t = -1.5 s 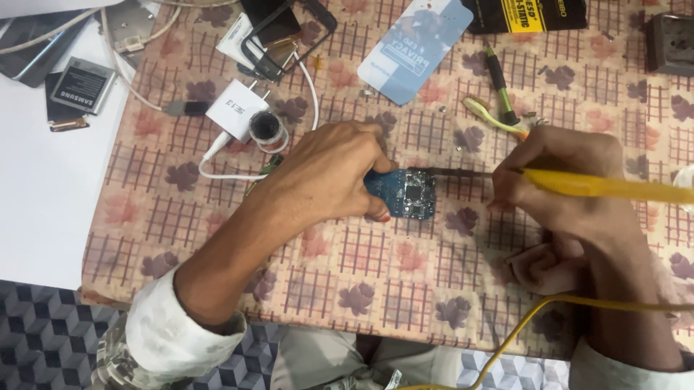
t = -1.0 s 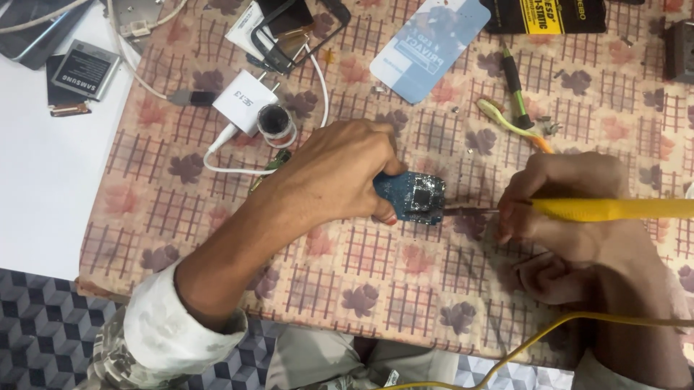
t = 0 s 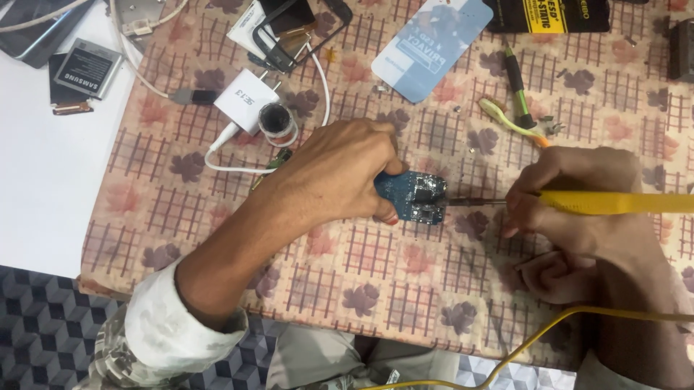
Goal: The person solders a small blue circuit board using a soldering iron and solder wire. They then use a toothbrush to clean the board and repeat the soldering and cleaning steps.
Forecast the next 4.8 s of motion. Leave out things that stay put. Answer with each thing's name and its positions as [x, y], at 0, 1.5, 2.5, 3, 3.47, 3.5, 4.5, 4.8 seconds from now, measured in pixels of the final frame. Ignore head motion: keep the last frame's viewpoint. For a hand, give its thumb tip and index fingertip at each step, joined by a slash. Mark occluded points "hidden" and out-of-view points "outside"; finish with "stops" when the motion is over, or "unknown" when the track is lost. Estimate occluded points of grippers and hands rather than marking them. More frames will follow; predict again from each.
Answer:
small blue circuit board: [398, 195] [399, 188] [394, 192] [397, 198] [395, 202] [395, 201] [385, 201] [383, 199]
yellow soldering iron: [583, 203] [510, 247] [516, 250] stops
green and orange toothbrush: [535, 134] [535, 134] [418, 207] [422, 258] [418, 236] [416, 248] [458, 239] [439, 221]
left hand: [383, 224]/[390, 179] [375, 226]/[392, 172] [373, 206]/[377, 178] [357, 193]/[369, 181] [361, 200]/[373, 180] [363, 201]/[375, 179] [354, 205]/[388, 177] [365, 208]/[385, 186]
right hand: [525, 204]/[528, 216] [536, 248]/[506, 217] [425, 275]/[421, 227] [430, 305]/[420, 255] [427, 302]/[414, 244] [428, 303]/[416, 239] [491, 295]/[473, 252] [474, 289]/[448, 245]

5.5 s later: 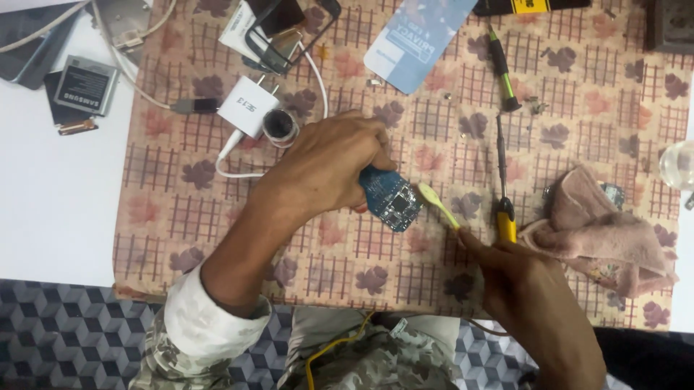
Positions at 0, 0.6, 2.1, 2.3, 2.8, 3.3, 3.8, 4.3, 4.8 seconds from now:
small blue circuit board: [382, 191] [380, 188] [383, 199] [385, 195] [421, 170] [422, 177] [411, 129] [400, 166] [396, 201]
green and orange toothbrush: [459, 227] [438, 215] [448, 224] [468, 232] [563, 237] [563, 246] [588, 259] [551, 256] [471, 236]
left hand: [363, 204]/[381, 174] [361, 205]/[385, 167] [371, 202]/[385, 179] [361, 218]/[383, 180] [408, 225]/[419, 156] [409, 204]/[410, 167] [378, 138]/[379, 125] [367, 157]/[381, 156] [386, 232]/[392, 184]
right hand: [472, 270]/[449, 231] [466, 275]/[442, 228] [471, 251]/[438, 227] [491, 275]/[473, 246] [590, 290]/[598, 258] [600, 305]/[611, 274] [620, 317]/[637, 290] [584, 322]/[594, 290] [491, 274]/[486, 247]

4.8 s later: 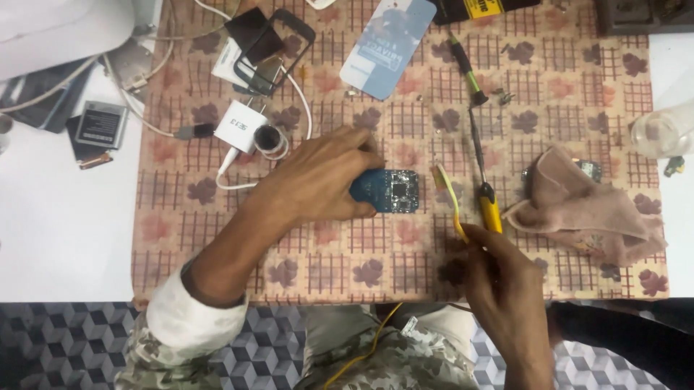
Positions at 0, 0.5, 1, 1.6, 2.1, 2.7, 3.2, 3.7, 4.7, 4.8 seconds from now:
small blue circuit board: [377, 191] [381, 196] [381, 197] [387, 195] [387, 194] [384, 210] [384, 210] [394, 206] [387, 202] [387, 203]
yellow soldering iron: [491, 213] [491, 213] [491, 213] [494, 214] [520, 298] [469, 317] [490, 297] [541, 287] [538, 299] [543, 299]
green and orange toothbrush: [460, 225] [430, 254] [472, 245] [561, 138] stops
left hand: [370, 219]/[372, 176] [366, 217]/[370, 180] [365, 217]/[367, 182] [379, 219]/[367, 166] [379, 219]/[369, 164] [444, 374]/[423, 353] [488, 388]/[481, 376] [386, 232]/[395, 164] [368, 216]/[391, 185] [367, 218]/[390, 188]
right hand: [471, 252]/[465, 228] [442, 267]/[434, 252] [478, 276]/[475, 261] [488, 225]/[491, 188] [541, 242]/[537, 235] [504, 230]/[496, 227] [465, 287]/[506, 276] [513, 267]/[516, 263] [510, 281]/[511, 280] [512, 279]/[514, 280]

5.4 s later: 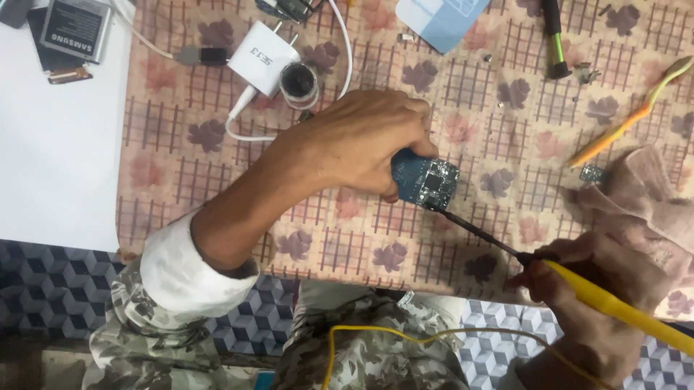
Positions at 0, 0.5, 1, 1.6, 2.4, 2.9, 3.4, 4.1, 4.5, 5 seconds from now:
small blue circuit board: [413, 177] [411, 175] [412, 169] [411, 170] [408, 173] [408, 171] [409, 173] [426, 182] [441, 186] [446, 185]
yellow soldering iron: [577, 285] [587, 290] [578, 270] [558, 287] [563, 278] [564, 283] [540, 297] [501, 318] [481, 311] [498, 314]
left hand: [388, 191]/[411, 163] [385, 199]/[416, 164] [387, 199]/[416, 164] [387, 201]/[424, 158] [388, 207]/[424, 164] [387, 206]/[422, 165] [387, 203]/[419, 164] [407, 207]/[417, 160] [424, 208]/[414, 156] [446, 216]/[413, 164]
right hand: [531, 281]/[532, 267] [557, 291]/[544, 290] [541, 257]/[541, 245] [522, 261]/[522, 255] [530, 256]/[529, 247] [522, 260]/[526, 252] [514, 272]/[514, 262] [486, 282]/[493, 287] [472, 270]/[484, 272] [480, 262]/[487, 270]

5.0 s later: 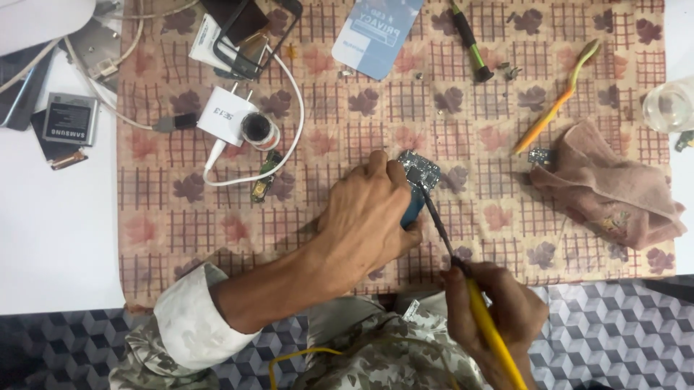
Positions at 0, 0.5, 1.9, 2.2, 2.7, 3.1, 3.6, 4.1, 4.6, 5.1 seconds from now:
small blue circuit board: [412, 196] [398, 196] [392, 194] [392, 194] [390, 191] [391, 195] [390, 194] [390, 195] [386, 202] [384, 204]
yellow soldering iron: [479, 310] [544, 284] [497, 301] [506, 316] [511, 309] [517, 317] [512, 314] [510, 314] [578, 286] [548, 292]
left hand: [417, 224]/[378, 182] [387, 233]/[392, 158] [380, 216]/[383, 184] [382, 215]/[385, 180] [384, 215]/[386, 178] [382, 215]/[386, 173] [383, 213]/[385, 175] [382, 214]/[386, 180] [368, 230]/[393, 191] [360, 235]/[398, 199]
right hand: [455, 263]/[463, 269] [522, 244]/[522, 246] [479, 259]/[483, 263] [481, 272]/[484, 281] [482, 262]/[482, 272] [485, 263]/[477, 272] [479, 265]/[475, 278] [476, 270]/[476, 284] [534, 256]/[530, 259] [506, 257]/[507, 252]

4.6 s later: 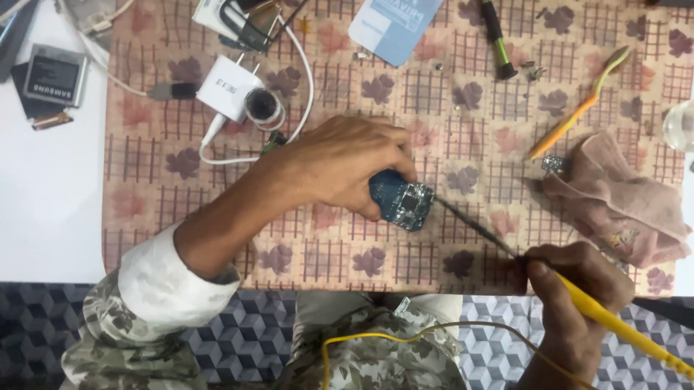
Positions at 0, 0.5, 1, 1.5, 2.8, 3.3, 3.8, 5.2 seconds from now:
yellow soldering iron: [577, 297] [547, 300] [538, 307] [543, 301] [509, 323] [508, 324] [512, 321] [493, 329]
left hand: [370, 222]/[398, 185] [361, 227]/[403, 194] [363, 226]/[400, 191] [365, 222]/[401, 190] [358, 206]/[398, 187] [361, 216]/[398, 192] [362, 217]/[394, 193] [365, 224]/[389, 190]
right hand: [536, 263]/[530, 265] [507, 262]/[508, 257] [497, 265]/[505, 255] [502, 259]/[504, 252] [488, 286]/[490, 285] [482, 279]/[492, 274] [480, 283]/[489, 283] [468, 283]/[474, 284]

